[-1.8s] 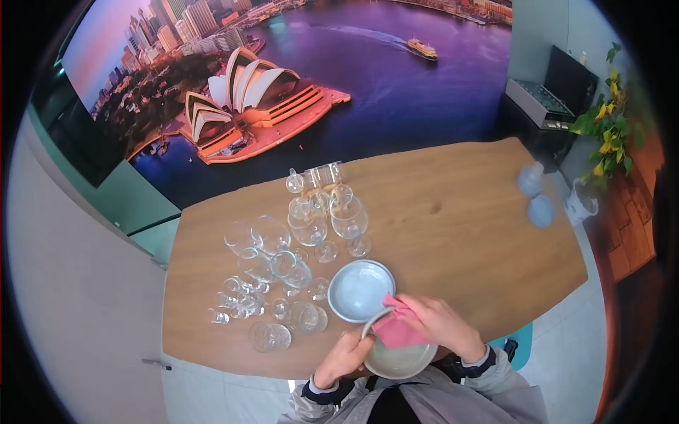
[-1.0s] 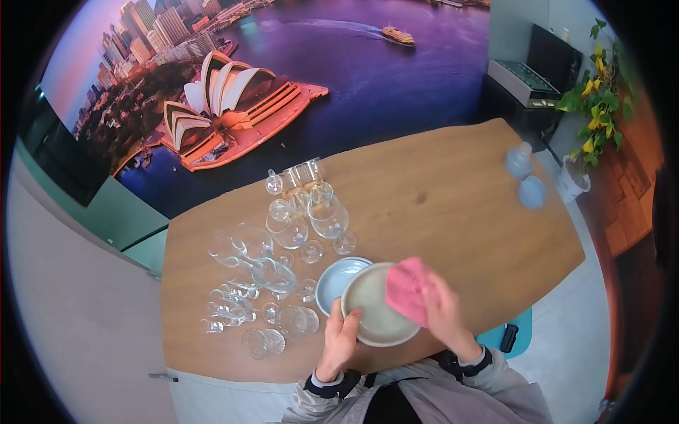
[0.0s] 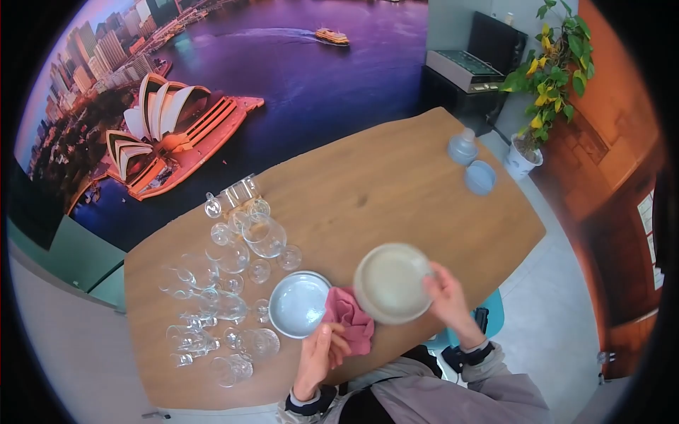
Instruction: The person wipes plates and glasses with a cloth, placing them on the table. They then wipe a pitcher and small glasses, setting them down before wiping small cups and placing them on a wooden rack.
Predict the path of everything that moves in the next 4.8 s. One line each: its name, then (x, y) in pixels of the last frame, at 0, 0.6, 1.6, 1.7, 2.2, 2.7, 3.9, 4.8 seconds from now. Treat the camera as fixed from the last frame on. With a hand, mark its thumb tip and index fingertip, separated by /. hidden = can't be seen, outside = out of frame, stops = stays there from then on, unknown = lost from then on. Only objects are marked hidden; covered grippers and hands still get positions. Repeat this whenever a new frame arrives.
pink cloth: (350, 322) (350, 322) (334, 315) (337, 318) (359, 322) (349, 305) (350, 372) (365, 339)
beige plate: (395, 283) (505, 230) (498, 230) stops
light blue plate: (300, 304) (298, 305) (334, 345) (336, 349) (332, 343) (330, 311) (346, 322) (441, 272)
left hand: (323, 326)/(340, 330) (296, 332)/(312, 345) (314, 340)/(319, 337) (308, 341)/(313, 335) (310, 351)/(319, 348) (320, 337)/(319, 319) (316, 342)/(319, 325) (318, 330)/(333, 338)
right hand: (427, 280)/(425, 266) (518, 243)/(522, 238) (322, 325)/(303, 309) (329, 314)/(304, 300) (361, 313)/(337, 295) (348, 320)/(337, 306) (361, 313)/(339, 308) (467, 279)/(464, 268)

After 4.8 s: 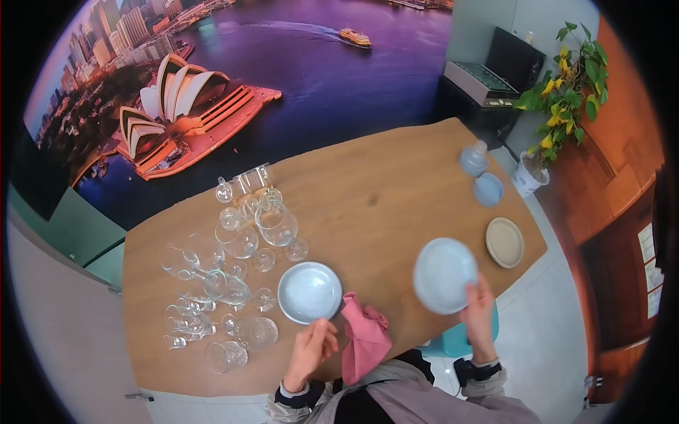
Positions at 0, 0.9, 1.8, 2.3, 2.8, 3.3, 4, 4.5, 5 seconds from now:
pink cloth: (364, 336) (364, 336) (364, 336) (348, 311) (355, 316) (369, 310) (333, 308) (361, 291) (368, 301)
light blue plate: (446, 276) (511, 245) (502, 245) stops
light blue deep plate: (310, 293) (310, 293) (317, 293) (324, 303) (335, 326) (351, 325) (356, 302) (354, 319) (313, 313)
left hand: (321, 321)/(334, 332) (306, 322)/(316, 333) (303, 318)/(302, 321) (306, 325)/(305, 320) (304, 338)/(309, 325) (321, 341)/(325, 331) (312, 315)/(311, 295) (327, 325)/(335, 308) (285, 332)/(286, 313)
right hand: (470, 284)/(467, 274) (526, 258)/(523, 257) (484, 268)/(487, 256) (352, 332)/(337, 312) (334, 308)/(323, 287) (350, 305)/(355, 290) (338, 334)/(319, 310) (379, 301)/(366, 279) (377, 313)/(367, 293)

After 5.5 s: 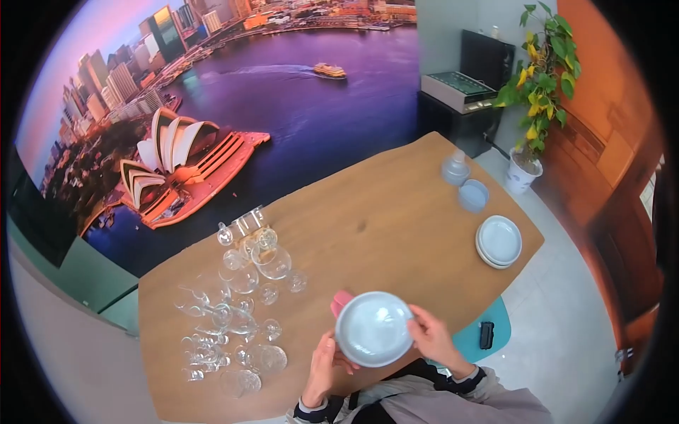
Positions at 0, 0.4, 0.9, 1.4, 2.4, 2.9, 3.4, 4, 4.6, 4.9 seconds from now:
light blue deep plate: (375, 329) (512, 242) (507, 234) (507, 237) (509, 234) (511, 236) (510, 237) (510, 235) stops
left hand: (330, 340)/(338, 328) (349, 342)/(354, 337) (348, 344)/(353, 341) (345, 344)/(350, 341) stops
right hand: (409, 324)/(408, 307) (530, 258)/(531, 250) (526, 245)/(527, 238) (526, 246)/(525, 240) (513, 222)/(511, 220) (517, 224)/(515, 223) (516, 226)/(518, 223) (518, 226)/(521, 222) (519, 229)/(520, 230) (518, 226)/(519, 231)

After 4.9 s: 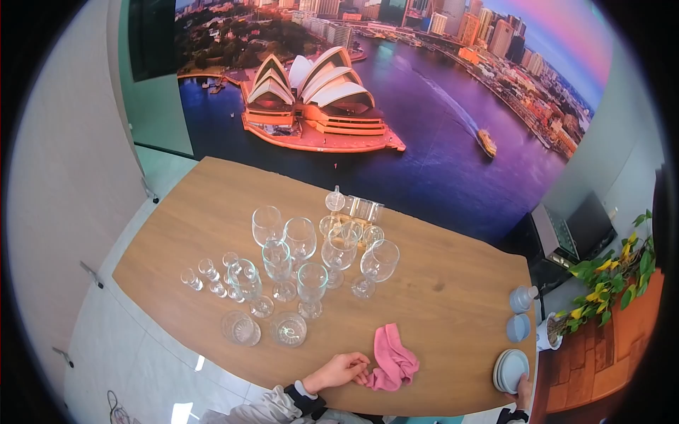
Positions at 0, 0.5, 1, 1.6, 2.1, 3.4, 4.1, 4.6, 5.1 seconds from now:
pink cloth: (393, 359) (393, 359) (393, 359) (393, 359) (391, 352) (392, 352) (398, 313) (413, 337) (394, 335)
clear wine glass: (379, 262) (379, 262) (379, 262) (379, 262) (379, 262) (385, 274) (395, 332) (412, 349) (435, 334)
left hand: (366, 366)/(370, 365) (365, 366)/(370, 365) (364, 365)/(369, 364) (365, 366)/(371, 365) (364, 366)/(371, 365) (376, 290)/(375, 291) (387, 358)/(380, 366) (381, 377)/(375, 377) (402, 365)/(395, 366)
right hand: (526, 373)/(521, 377) (525, 374)/(523, 373) (523, 377)/(524, 378) (463, 373)/(467, 365) (384, 352)/(387, 345) (390, 359)/(394, 349) (391, 344)/(396, 330) (392, 355)/(395, 352) (434, 346)/(414, 333)

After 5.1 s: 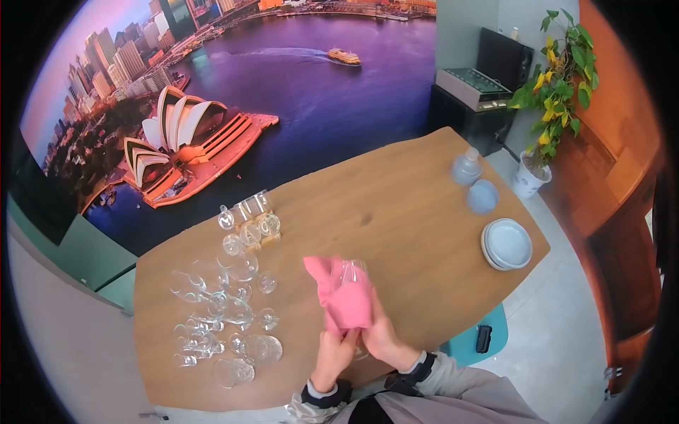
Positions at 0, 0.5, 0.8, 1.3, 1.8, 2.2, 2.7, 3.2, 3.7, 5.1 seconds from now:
pink cloth: (343, 297) (375, 297) (393, 337) (396, 330) (353, 320) (378, 320) stops
clear wine glass: (351, 284) (370, 305) (383, 332) (393, 334) (359, 286) (360, 296) (458, 213) (478, 197) stops
clear wine glass: (240, 265) (240, 265) (240, 265) (240, 265) (240, 265) (240, 265) (240, 265) (240, 265) (240, 265) (304, 317)
left hand: (361, 323)/(359, 325) (359, 335)/(353, 337) (357, 353)/(353, 349) (375, 359)/(382, 369) (350, 331)/(353, 324) (356, 335)/(355, 326) (343, 337)/(340, 327) (322, 349)/(322, 342) (323, 347)/(318, 337) (335, 356)/(334, 348)
right hand: (376, 288)/(351, 287) (387, 280)/(383, 277) (393, 340)/(390, 335) (399, 309)/(400, 315) (365, 323)/(360, 314) (372, 334)/(374, 307) (437, 224)/(442, 218) (466, 207)/(471, 201) (395, 266)/(394, 251) (319, 345)/(316, 339)

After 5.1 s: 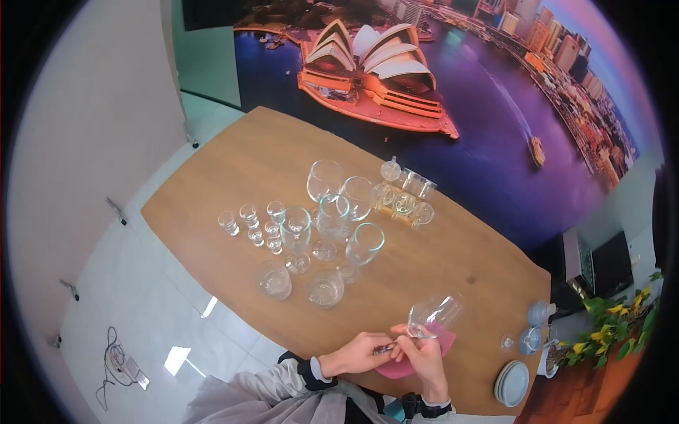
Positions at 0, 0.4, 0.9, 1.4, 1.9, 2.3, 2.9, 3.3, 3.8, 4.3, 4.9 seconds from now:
pink cloth: (412, 356) (414, 351) (441, 321) (394, 340) (421, 336) (413, 355) (447, 365) (428, 382) (430, 376) (408, 365) (409, 383)
clear wine glass: (433, 316) (428, 296) (450, 317) (462, 320) (475, 312) (453, 332) (460, 339) (465, 350) (473, 349) (447, 345) (459, 345)
left hand: (395, 355)/(396, 349) (395, 343)/(393, 346) (393, 362)/(391, 361) (409, 361)/(413, 352) (399, 344)/(396, 319) (439, 363)/(440, 311) (429, 352)/(459, 323) (432, 347)/(466, 333) (434, 349)/(461, 322) (437, 341)/(434, 324) (444, 346)/(449, 324)
right hand: (399, 339)/(398, 332) (423, 351)/(427, 348) (447, 313)/(461, 298) (443, 332)/(428, 325) (436, 338)/(438, 325) (420, 362)/(426, 345) (461, 377)/(478, 354) (429, 387)/(443, 363) (425, 375)/(441, 353) (402, 373)/(419, 351) (420, 372)/(430, 348)

